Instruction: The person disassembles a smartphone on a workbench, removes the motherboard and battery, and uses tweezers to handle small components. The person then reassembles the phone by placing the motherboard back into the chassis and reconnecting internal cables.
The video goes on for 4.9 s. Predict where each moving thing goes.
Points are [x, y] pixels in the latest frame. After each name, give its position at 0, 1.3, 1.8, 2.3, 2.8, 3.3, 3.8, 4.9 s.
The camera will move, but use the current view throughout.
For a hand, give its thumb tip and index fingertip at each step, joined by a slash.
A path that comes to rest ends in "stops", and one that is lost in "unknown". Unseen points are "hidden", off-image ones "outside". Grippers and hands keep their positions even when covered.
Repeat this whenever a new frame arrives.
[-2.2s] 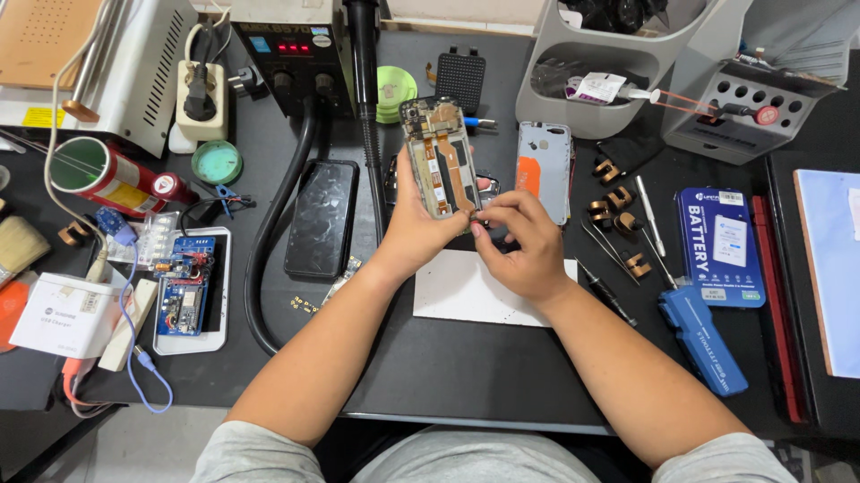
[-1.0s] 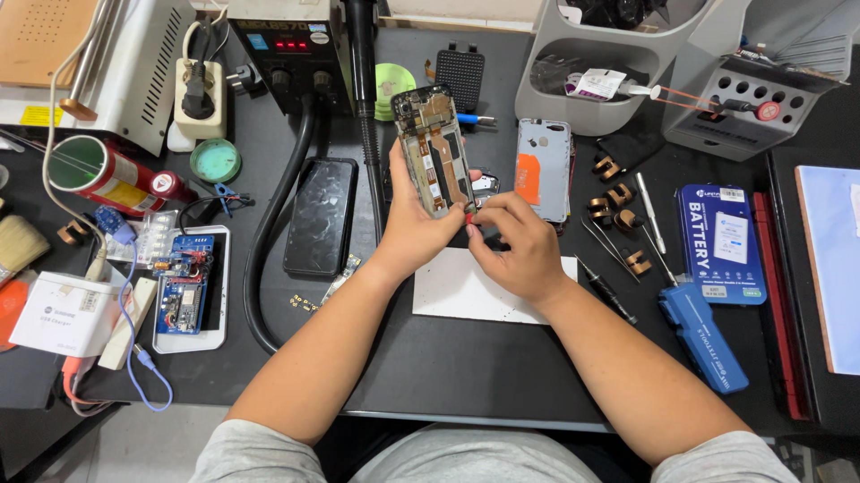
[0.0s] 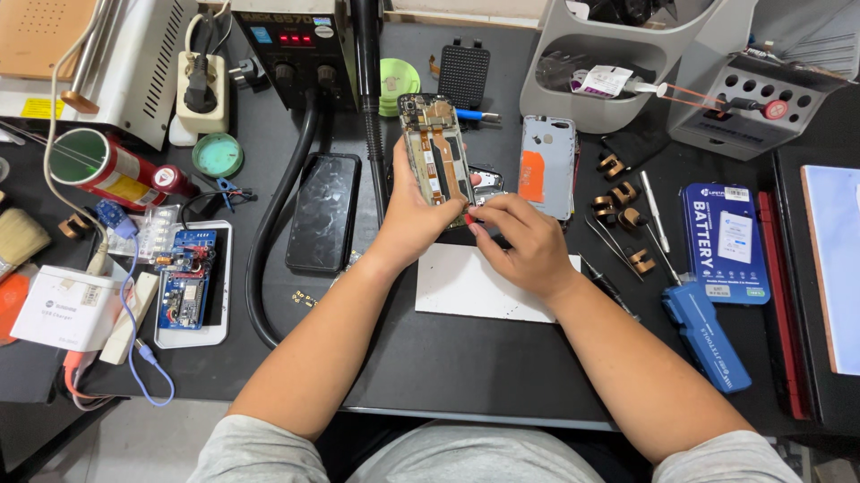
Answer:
opened phone chassis with orange flex cable: [437, 157] [455, 163] [453, 163] [449, 161] [443, 161] [441, 159] [439, 159] [456, 168]
small green circuit board: [472, 216] hidden hidden hidden [478, 226] [478, 221] [478, 218] [526, 215]
left hand: [459, 201]/[430, 127] [475, 217]/[444, 136] [473, 216]/[441, 136] [470, 212]/[436, 132] [464, 206]/[429, 131] [464, 206]/[430, 129] [463, 203]/[428, 127] [468, 198]/[429, 133]
right hand: [475, 228]/[476, 211] [473, 239]/[483, 226] [476, 236]/[485, 228] [473, 239]/[486, 218] [476, 236]/[481, 221] [482, 229]/[482, 216] [486, 226]/[484, 211] [559, 194]/[546, 198]

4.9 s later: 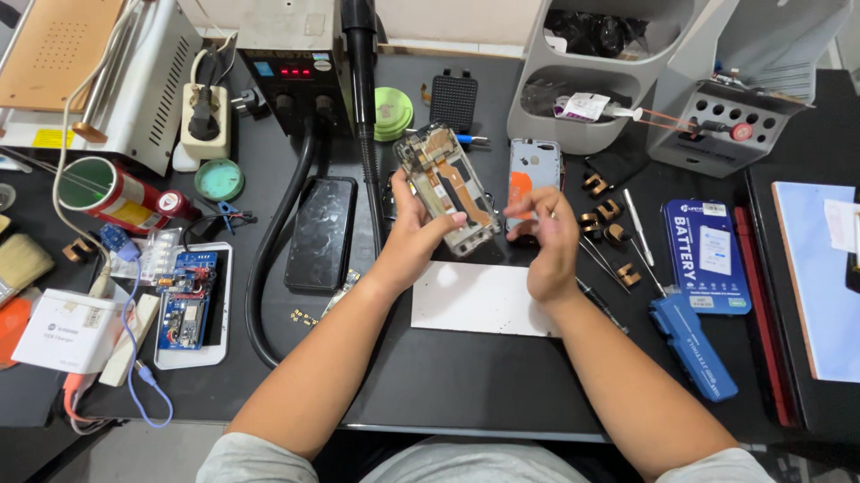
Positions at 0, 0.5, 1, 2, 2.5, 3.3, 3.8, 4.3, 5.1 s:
opened phone chassis with orange flex cable: [447, 189] [486, 223] [477, 298] stops
small green circuit board: [515, 232] hidden hidden [495, 220] [490, 211] [487, 209] [489, 206] [486, 209] [487, 214]
left hand: [460, 217]/[421, 157] [401, 177]/[392, 147] [448, 196]/[423, 158] [481, 225]/[482, 216] [475, 217]/[480, 209] [469, 210]/[475, 201] [467, 205]/[480, 198] [474, 216]/[480, 199] [471, 215]/[478, 199]
right hand: [545, 212]/[534, 216] [493, 276]/[514, 217] [504, 336]/[519, 294] [492, 229]/[510, 203] [497, 215]/[503, 203] [490, 218]/[501, 201] [492, 216]/[504, 197] [492, 219]/[504, 203] [485, 223]/[501, 210]

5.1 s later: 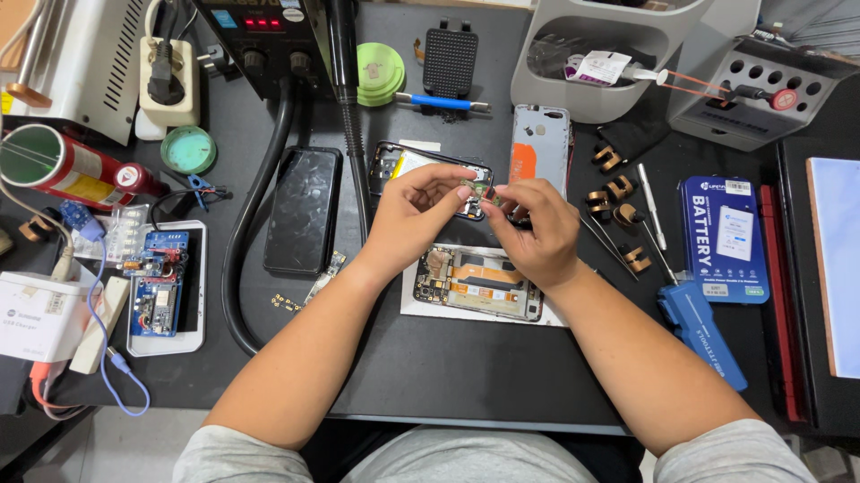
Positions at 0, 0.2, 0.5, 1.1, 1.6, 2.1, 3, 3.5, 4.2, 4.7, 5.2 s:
left hand: [466, 194]/[475, 175] [460, 190]/[472, 183] [465, 198]/[473, 193] [471, 197]/[479, 190] [481, 211]/[481, 204] [482, 209]/[484, 204] [469, 190]/[473, 183] [467, 189]/[477, 179] [473, 204]/[474, 189] [469, 194]/[471, 183] [467, 193]/[473, 182]
right hand: [483, 203]/[501, 189] [486, 203]/[499, 192] [488, 203]/[498, 197] [493, 198]/[503, 194] [490, 205]/[497, 194] [494, 203]/[499, 199] [488, 207]/[494, 189] [496, 193]/[503, 188] stops

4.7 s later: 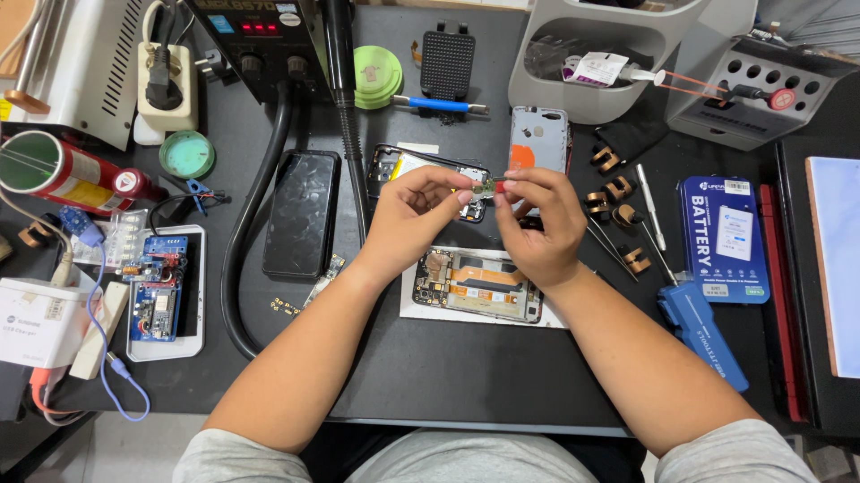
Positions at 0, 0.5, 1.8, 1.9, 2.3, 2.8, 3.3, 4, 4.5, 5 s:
opened phone chassis with orange flex cable: [476, 287] [476, 287] [476, 287] [476, 287] [476, 287] [476, 287] [463, 286] [426, 195] [428, 198] [434, 205]
small green circuit board: [488, 188] [488, 187] [489, 192] [483, 193] [507, 238] hidden hidden [521, 246] stops
metal tweezers: [610, 250] [610, 250] [610, 250] [610, 250] [610, 250] [610, 250] [610, 250] [597, 237] [590, 230] [580, 213]
left hand: [468, 197]/[470, 185] [465, 195]/[471, 184] [463, 193]/[466, 195] [450, 180]/[458, 182] [432, 166]/[446, 173] [432, 166]/[447, 173] [429, 163]/[446, 170] [416, 161]/[433, 138] [406, 154]/[447, 143] [384, 148]/[463, 152]
right hand: [498, 193]/[509, 184] [496, 193]/[507, 182] [503, 195]/[507, 191] [497, 199]/[500, 197] [525, 238]/[527, 232] [495, 304]/[501, 244] [493, 325]/[478, 254] [530, 194]/[548, 176] [599, 249]/[613, 229] [573, 222]/[585, 206]

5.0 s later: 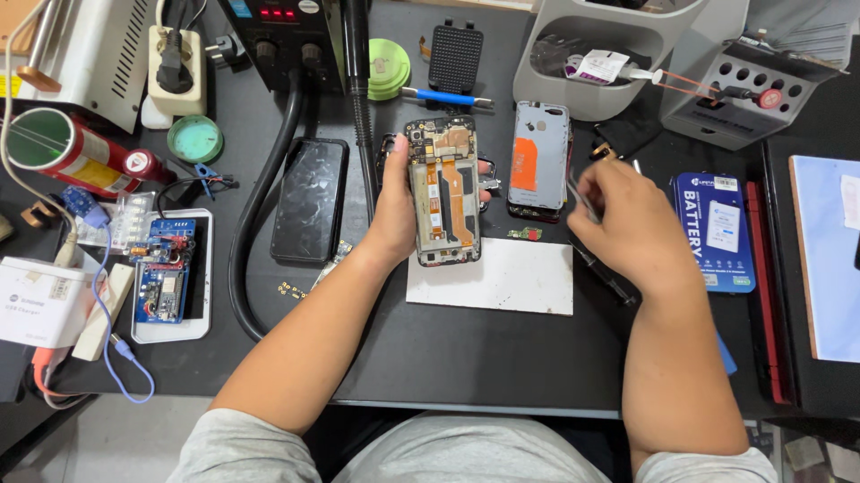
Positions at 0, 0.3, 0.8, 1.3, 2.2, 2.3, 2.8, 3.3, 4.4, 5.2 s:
opened phone chassis with orange flex cable: [443, 190] [450, 196] [486, 184] [500, 194] [464, 193] [466, 193] [469, 193] [467, 190] [476, 187] [480, 186]
metal tweezers: [583, 201] [537, 165] [549, 202] [544, 202] [515, 198] [514, 198] [517, 199] [517, 204] [528, 193] [531, 193]
left hand: [396, 135]/[471, 141] [443, 165]/[473, 149] [484, 200]/[502, 163] [472, 215]/[513, 174] [458, 180]/[466, 155] [459, 179]/[466, 155] [464, 184]/[467, 155] [454, 185]/[458, 159] [462, 183]/[445, 115] [463, 181]/[450, 113]
right hand: [575, 211]/[586, 196] [547, 195]/[535, 174] [495, 206]/[516, 179] [495, 204]/[523, 184] [484, 210]/[502, 210] [485, 210]/[502, 211] [489, 213]/[505, 210] [485, 213]/[497, 207] [493, 207]/[510, 200] [497, 205]/[511, 196]

